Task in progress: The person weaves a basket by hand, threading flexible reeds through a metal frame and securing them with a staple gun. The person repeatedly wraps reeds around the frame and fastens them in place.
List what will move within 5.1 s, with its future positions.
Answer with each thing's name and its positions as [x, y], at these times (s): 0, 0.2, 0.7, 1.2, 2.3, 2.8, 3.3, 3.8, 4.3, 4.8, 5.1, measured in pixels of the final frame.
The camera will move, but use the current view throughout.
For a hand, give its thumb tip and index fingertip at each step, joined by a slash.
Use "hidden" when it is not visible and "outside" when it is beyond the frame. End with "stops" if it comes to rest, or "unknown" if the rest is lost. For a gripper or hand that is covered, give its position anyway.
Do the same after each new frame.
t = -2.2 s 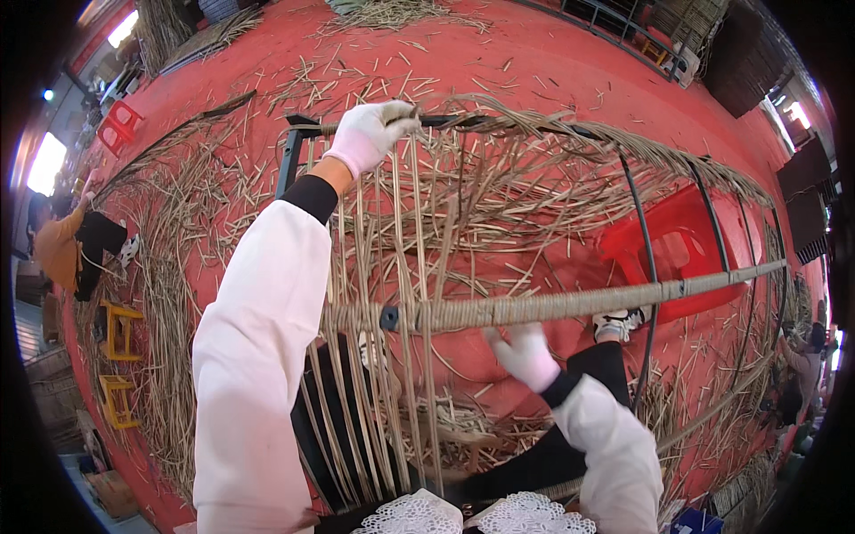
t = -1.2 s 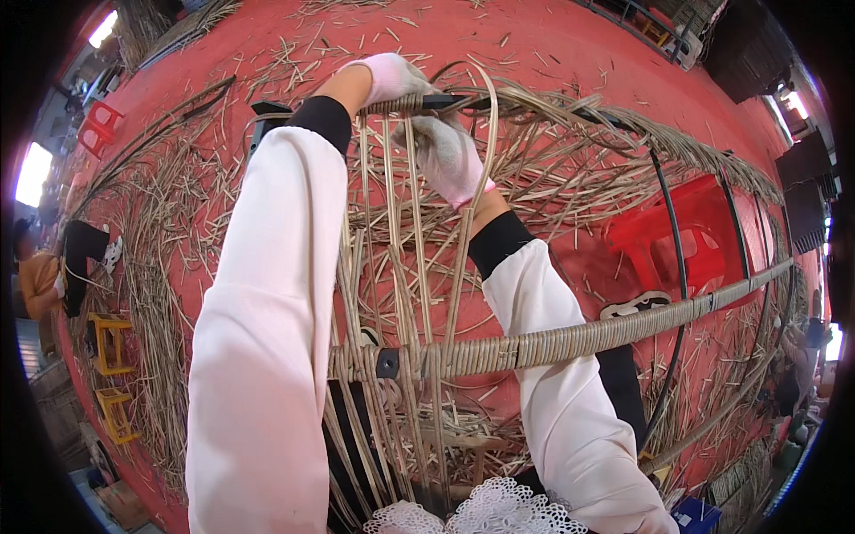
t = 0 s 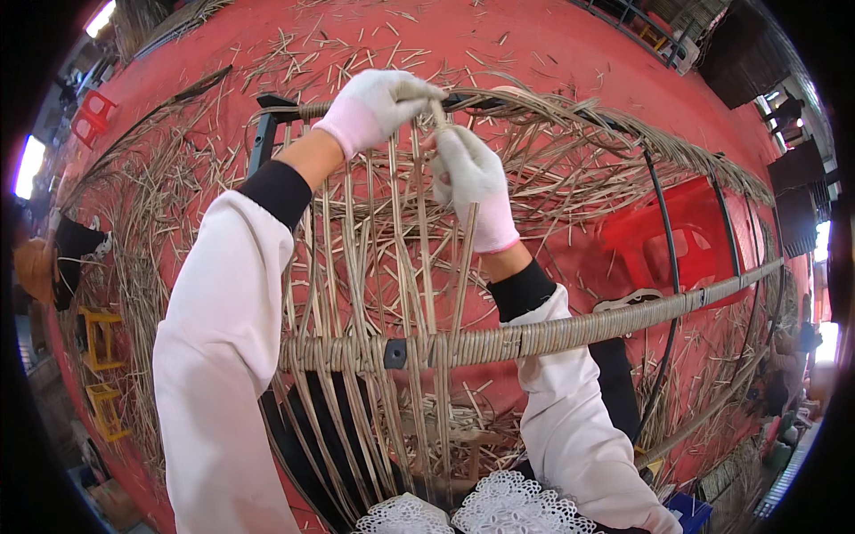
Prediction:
metal basket frame with woven reeds: [534, 339] [538, 343] [533, 341] [525, 349] [585, 297] [550, 298] [578, 347] [563, 272] [559, 278] [556, 283] [551, 256]
flat tan reed strand: [438, 120] [504, 130] [423, 205] [517, 123] [452, 345] [443, 370] [431, 444] [469, 408] [459, 394] [454, 411] [444, 415]
left hand: [428, 101]/[433, 89] [444, 86]/[431, 93] [424, 113]/[444, 96] [439, 90]/[430, 99] [430, 520]/[454, 510] [468, 506]/[459, 505] [475, 515]/[482, 490] [422, 325]/[422, 299] [472, 330]/[465, 301] [460, 358]/[497, 314] [490, 309]/[478, 278]
right hand: [443, 137]/[431, 146] [446, 116]/[442, 108] [459, 287]/[446, 295] [459, 152]/[455, 135] [467, 441]/[465, 438] [459, 493]/[465, 488] [462, 513]/[462, 510] [462, 287]/[466, 259] [483, 296]/[480, 285] [474, 388]/[474, 381] [683, 455]/[689, 443]

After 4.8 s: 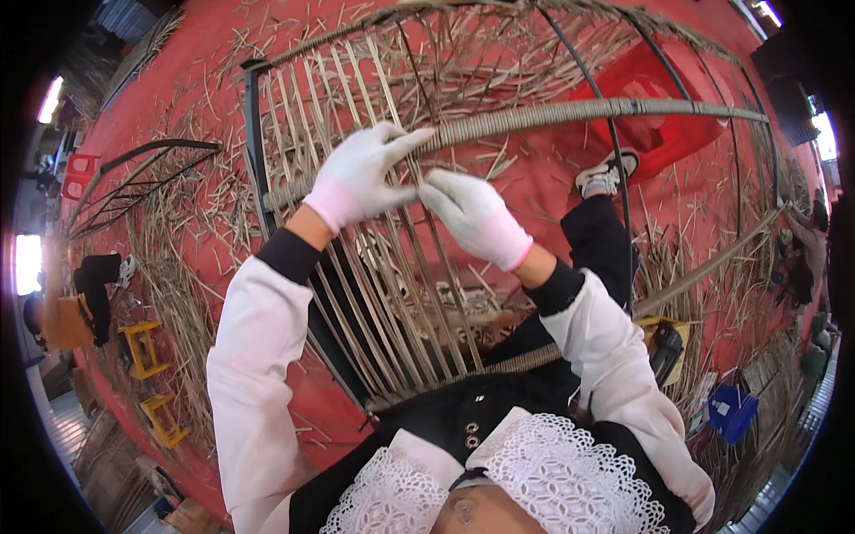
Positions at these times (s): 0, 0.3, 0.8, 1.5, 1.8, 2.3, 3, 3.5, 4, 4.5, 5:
metal basket frame with woven reeds: [494, 123] [492, 112] [491, 105] [490, 127] [490, 128] [537, 106] [531, 128] [499, 151] [493, 209] [487, 216] [483, 224]
black pneumatic staple gun: [664, 350] [670, 352] [680, 355] [445, 131] [454, 137] [680, 347] [658, 364] stops
flat tan reed strand: [448, 267] [439, 271] [439, 270] [465, 250] [462, 249] [428, 279] stops
flat tan reed strand: hidden hidden hidden hidden hidden hidden hidden [410, 76] [386, 40] [368, 49] [423, 1]
left hand: [410, 175]/[426, 132] [417, 126]/[412, 119] [413, 128]/[411, 118] [418, 128]/[409, 141] [421, 126]/[411, 141] [472, 145]/[449, 121] [447, 159]/[428, 145] [363, 45]/[346, 31] [367, 13]/[358, 15] [366, 26]/[368, 19] [362, 24]/[368, 23]
right hand: [421, 188]/[427, 191] [696, 291]/[700, 280] [670, 362]/[669, 361] [490, 165]/[513, 171] [499, 173]/[529, 180] [669, 360]/[680, 356] [648, 311]/[649, 312] [518, 256]/[515, 237] [381, 72]/[377, 66] [379, 53]/[374, 45] [368, 52]/[363, 51]

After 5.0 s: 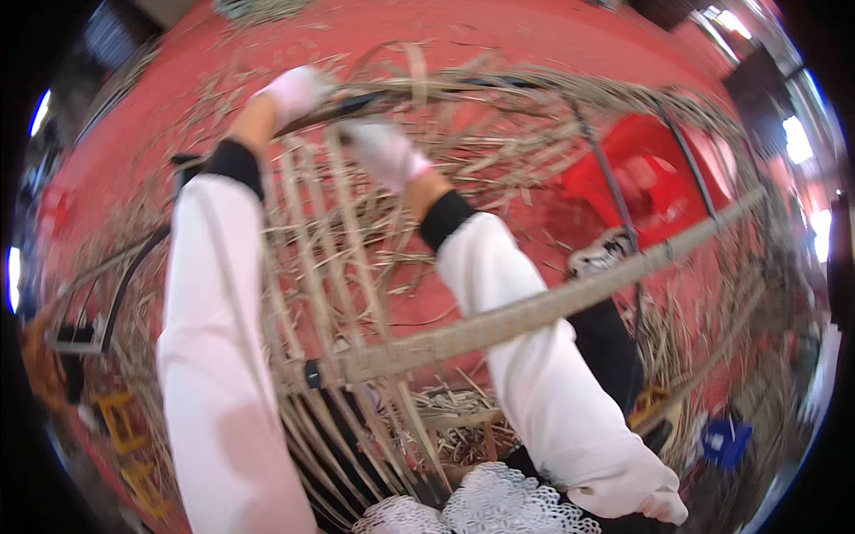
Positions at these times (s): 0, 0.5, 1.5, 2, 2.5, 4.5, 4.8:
metal basket frame with woven reeds: [474, 331] [516, 278] [528, 280] [479, 342] [467, 323] [526, 286] [524, 289]
flat tan reed strand: [415, 73] [375, 229] [345, 129] [395, 136] [355, 201] [524, 476] [526, 495]
left hand: [333, 98]/[340, 95] [314, 113]/[317, 101] [311, 121]/[331, 94] [350, 88]/[344, 97] [325, 86]/[331, 66] [454, 452]/[427, 416] [350, 318]/[339, 316]
right hand: [339, 141]/[334, 137] [449, 385]/[445, 378] [321, 156]/[320, 161] [359, 135]/[351, 118] [399, 263]/[404, 261] [478, 498]/[479, 497] [481, 440]/[480, 435]

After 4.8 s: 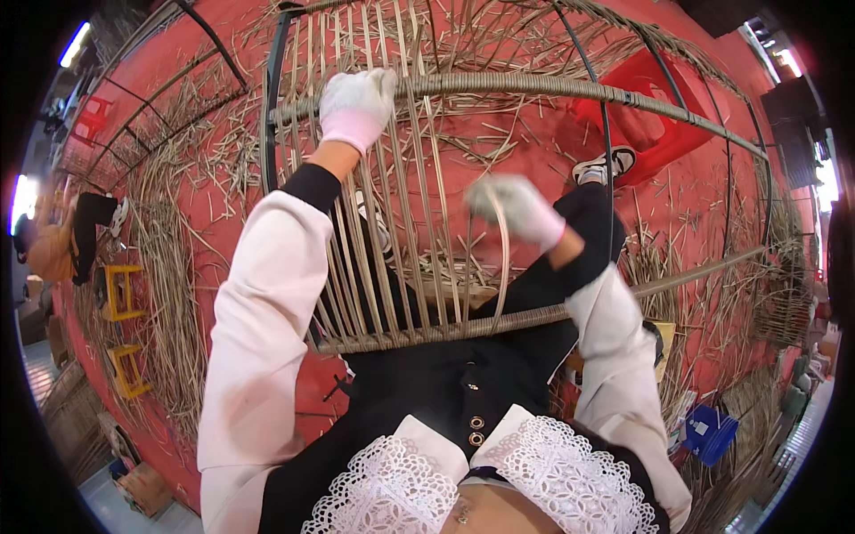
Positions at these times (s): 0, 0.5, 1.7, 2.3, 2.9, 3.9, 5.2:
metal basket frame with woven reeds: [508, 83] [503, 95] [504, 105] [501, 98] [501, 88] [517, 100] [496, 128]
black pneumatic staple gun: [655, 342] [655, 342] [655, 342] [655, 342] [646, 350] [445, 45] [651, 336]
flat tan reed strand: [504, 247] [452, 216] [449, 226] [470, 98] [441, 218] [478, 223] [440, 219]
left hand: [389, 74]/[378, 89] [428, 102]/[418, 74] [438, 98]/[432, 77] [434, 83]/[439, 79] [443, 72]/[434, 70] [437, 83]/[435, 90] outside
right hand: [467, 200]/[468, 206] [422, 69]/[429, 71] [433, 98]/[432, 86] [541, 111]/[519, 112] [635, 357]/[638, 361] [479, 69]/[506, 87] [635, 236]/[648, 218]

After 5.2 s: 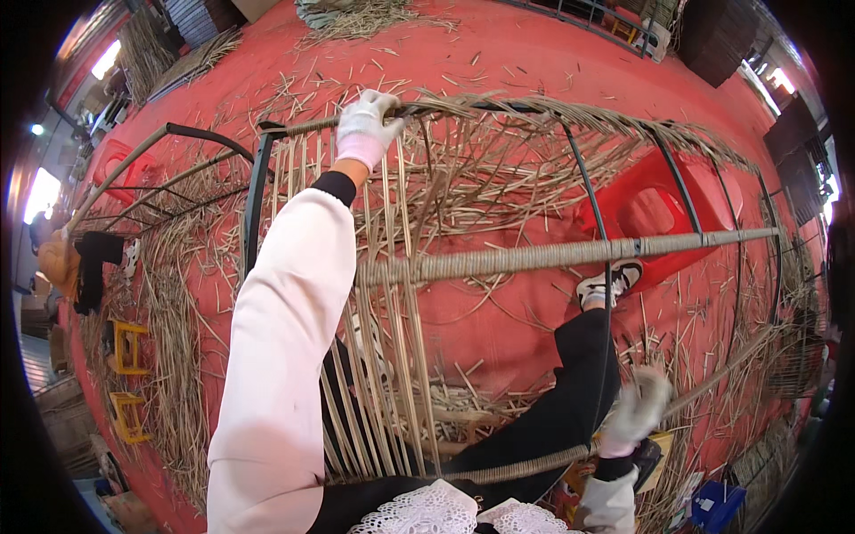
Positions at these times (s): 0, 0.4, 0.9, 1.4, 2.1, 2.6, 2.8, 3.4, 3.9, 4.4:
metal basket frame with woven reeds: [494, 262] [484, 307] [480, 320] [483, 323] [480, 312] [486, 329] [487, 322] [497, 248] stops
flat tan reed strand: [430, 160] [424, 137] [411, 132] [426, 127] [407, 174] [454, 142] [434, 123] [453, 372] [447, 392] [447, 402]
left hand: [402, 122]/[396, 107] [406, 99]/[398, 101] [407, 110]/[409, 99] [411, 113]/[412, 108] [402, 119]/[402, 107] [421, 103]/[422, 104] [413, 111]/[404, 107] [465, 485]/[478, 488] [464, 476]/[476, 474] [463, 479]/[465, 492]
right hand: [624, 392]/[640, 375] [411, 161]/[410, 147] [416, 137]/[413, 140] [408, 139]/[406, 128] [422, 153]/[417, 154] [403, 130]/[402, 128] [419, 154]/[422, 154] [460, 432]/[460, 433] [457, 460]/[459, 455] [457, 454]/[464, 450]

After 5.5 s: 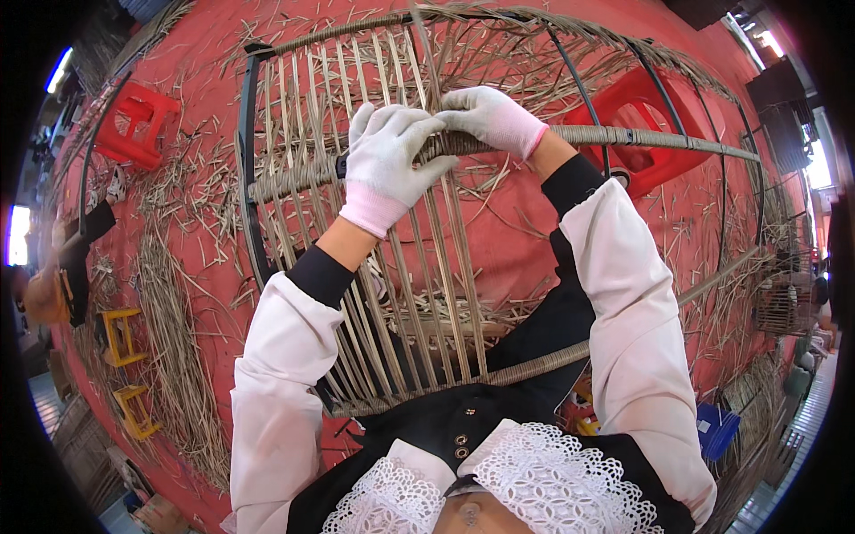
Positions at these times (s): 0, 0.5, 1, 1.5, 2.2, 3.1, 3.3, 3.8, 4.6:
metal basket frame with woven reeds: [501, 138] [503, 137] [502, 141] [512, 133] [495, 136] [496, 138] [495, 136] [496, 160] [487, 186]
black pneumatic staple gun: [647, 365] [647, 365] [647, 365] [640, 368] [581, 200] [696, 345] [655, 354] [660, 337] hidden
flat tan reed strand: [464, 260] [459, 265] [454, 265] [448, 277] [465, 275] [462, 262] [447, 259] [447, 268] [447, 268]
left hand: [450, 161]/[440, 122] [445, 157]/[439, 138] [445, 169]/[456, 143] [446, 130]/[432, 125] [457, 123]/[445, 122] [441, 121]/[438, 126] [429, 105]/[427, 102] [403, 23]/[397, 12] [402, 24]/[419, 17]
right hand: [437, 123]/[435, 117] [437, 125]/[443, 126] [459, 190]/[458, 191] [620, 390]/[633, 392] [589, 223]/[594, 230] [688, 353]/[685, 354] [645, 367]/[660, 361] [576, 248]/[577, 227] [412, 41]/[407, 45]

